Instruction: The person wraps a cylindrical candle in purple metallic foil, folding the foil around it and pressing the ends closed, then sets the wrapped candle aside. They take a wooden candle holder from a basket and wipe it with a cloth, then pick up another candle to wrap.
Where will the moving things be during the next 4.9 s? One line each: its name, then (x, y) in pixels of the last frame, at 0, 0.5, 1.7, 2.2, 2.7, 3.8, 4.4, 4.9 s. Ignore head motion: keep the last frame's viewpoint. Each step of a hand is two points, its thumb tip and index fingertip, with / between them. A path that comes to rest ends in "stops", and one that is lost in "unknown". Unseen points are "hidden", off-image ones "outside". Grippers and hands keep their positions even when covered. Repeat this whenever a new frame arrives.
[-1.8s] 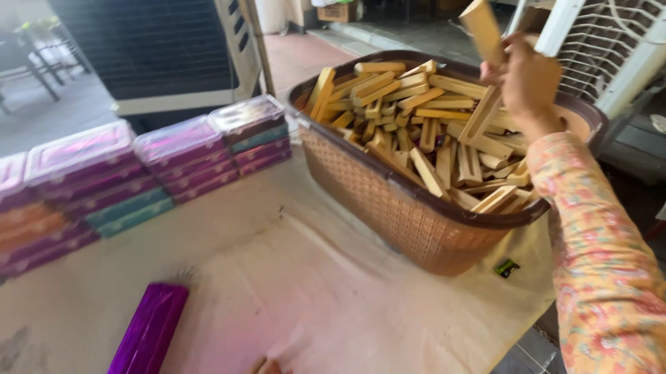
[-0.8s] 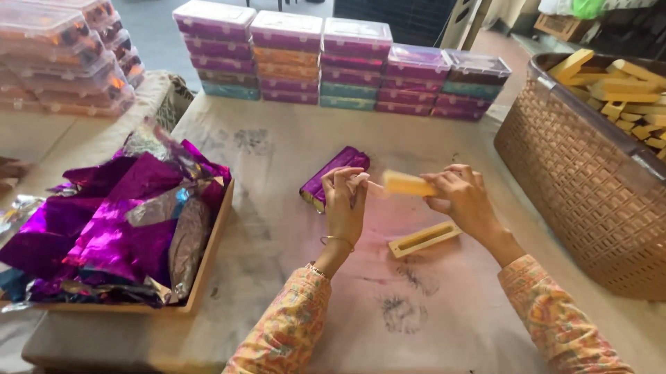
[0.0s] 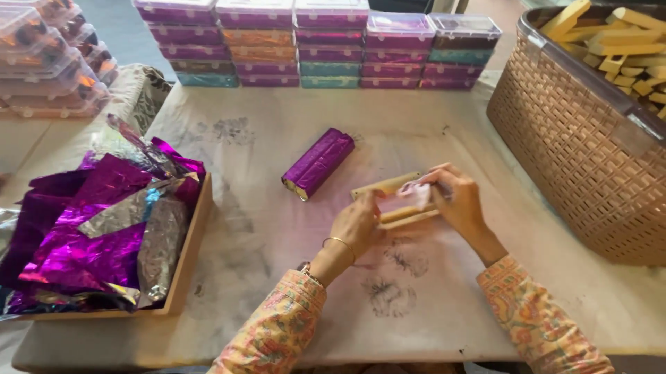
slotted wooden holder: (408, 216) (396, 211) (409, 199) (409, 200) (408, 199) (395, 207) stops
small stained wiping cloth: (416, 193) (412, 198) (381, 208) (382, 212) (380, 216) (403, 195) (406, 191) (402, 197)
left hand: (386, 234)/(382, 200) (385, 229)/(373, 188) (382, 227)/(373, 190) (378, 228)/(373, 190) (378, 227)/(374, 191) (378, 227)/(371, 187) (380, 228)/(370, 187) (380, 228)/(365, 181)
right hand: (431, 189)/(424, 181) (407, 212)/(410, 199) (390, 221)/(382, 209) (389, 227)/(381, 214) (383, 226)/(379, 210) (406, 211)/(394, 200) (408, 209)/(400, 197) (405, 211)/(395, 199)

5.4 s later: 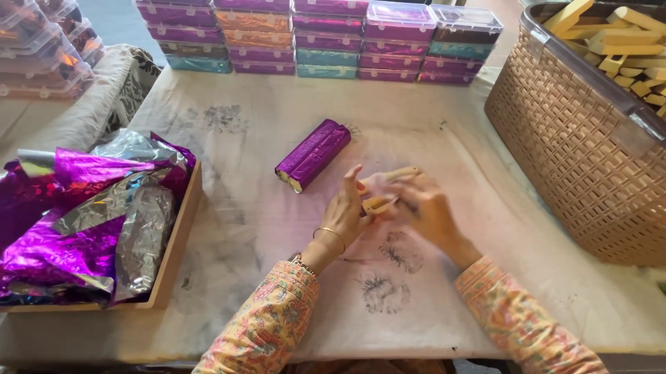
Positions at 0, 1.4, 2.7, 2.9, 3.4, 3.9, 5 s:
slotted wooden holder: (389, 201) (403, 192) (393, 199) (399, 196) (397, 194) stops
small stained wiping cloth: (384, 190) (383, 201) (418, 186) (392, 193) (384, 193) (394, 196) (376, 195)
left hand: (374, 216)/(358, 168) (373, 214)/(366, 178) stops
right hand: (398, 201)/(388, 188) (393, 210)/(391, 197) (409, 195)/(402, 181) (395, 208)/(385, 192) (395, 207)/(386, 195) (393, 209)/(392, 195) (386, 212)/(377, 199)

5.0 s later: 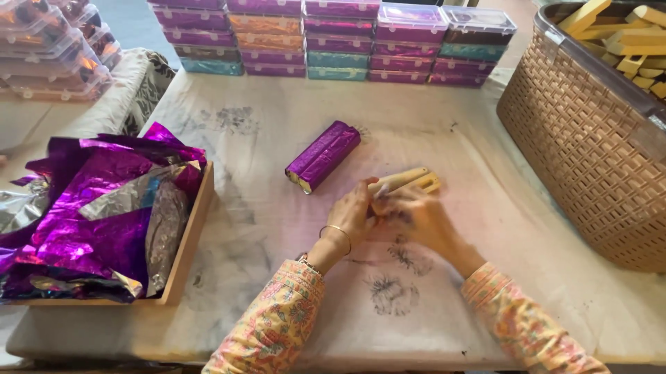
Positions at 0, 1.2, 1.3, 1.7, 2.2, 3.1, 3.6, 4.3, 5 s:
small stained wiping cloth: (385, 197) (425, 179) (404, 197) (424, 178) (426, 179) (394, 192) (386, 205) (383, 207) (424, 183)
right hand: (394, 214)/(386, 201) (419, 196)/(412, 183) (404, 210)/(396, 195) (423, 196)/(412, 183) (423, 196)/(415, 183) (400, 214)/(387, 198) (393, 220)/(381, 208) (392, 217)/(382, 205) (423, 202)/(417, 191)

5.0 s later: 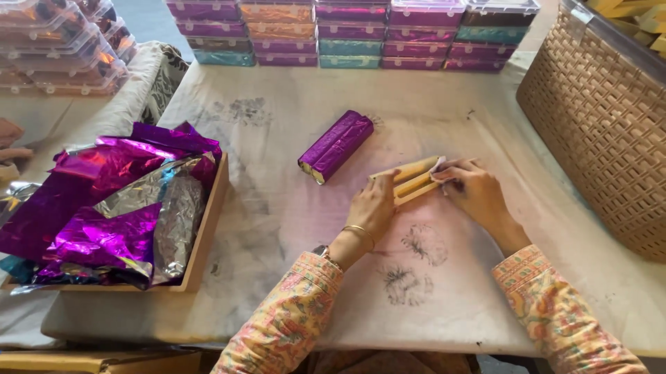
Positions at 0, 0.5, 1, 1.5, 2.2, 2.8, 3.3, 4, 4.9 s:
small stained wiping cloth: (440, 171) (437, 167) (442, 167) (442, 167) (438, 174) (445, 176) (444, 171) (422, 184) (433, 174)
left hand: (395, 201)/(395, 170) (395, 208)/(391, 170) (395, 208)/(391, 171) (394, 208)/(390, 171) (401, 202)/(409, 179) (401, 210)/(395, 170) stops
right hand: (439, 191)/(433, 179) (436, 186)/(426, 173) (439, 184)/(430, 172) (441, 182)/(432, 171) (435, 187)/(430, 176) (445, 193)/(435, 182) (442, 190)/(435, 177) (425, 199)/(415, 186) (433, 196)/(423, 183)

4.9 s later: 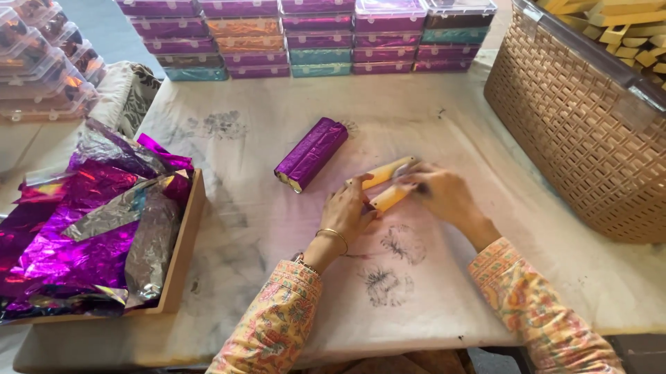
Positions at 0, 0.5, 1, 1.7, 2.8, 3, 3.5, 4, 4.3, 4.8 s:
small stained wiping cloth: (406, 176) (393, 185) (390, 183) (414, 172) (414, 176) (379, 201) (381, 200) (389, 190) (412, 173) (409, 173)
right hand: (407, 196)/(396, 184) (399, 199)/(390, 190) (400, 202)/(389, 189) (414, 189)/(408, 178) (410, 193)/(406, 181) (385, 213)/(379, 199) (389, 212)/(385, 199) (395, 205)/(391, 192) (411, 190)/(406, 177) (409, 190)/(404, 179)

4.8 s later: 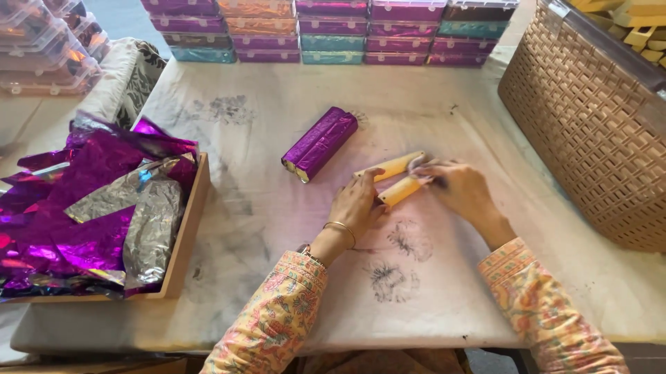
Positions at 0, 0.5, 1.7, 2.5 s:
slotted wooden holder: (391, 167) (392, 167) (396, 175) (403, 178)
slotted wooden holder: (404, 188) (405, 187) (485, 155) (485, 153)
small stained wiping cloth: (421, 169) (426, 167) (447, 165) (399, 183)
left hand: (386, 209)/(380, 172) (385, 209)/(380, 173) (374, 196)/(371, 179) (383, 208)/(369, 158)
right hand: (420, 187)/(416, 175) (425, 185)/(418, 173) (442, 179)/(434, 168) (407, 197)/(397, 182)

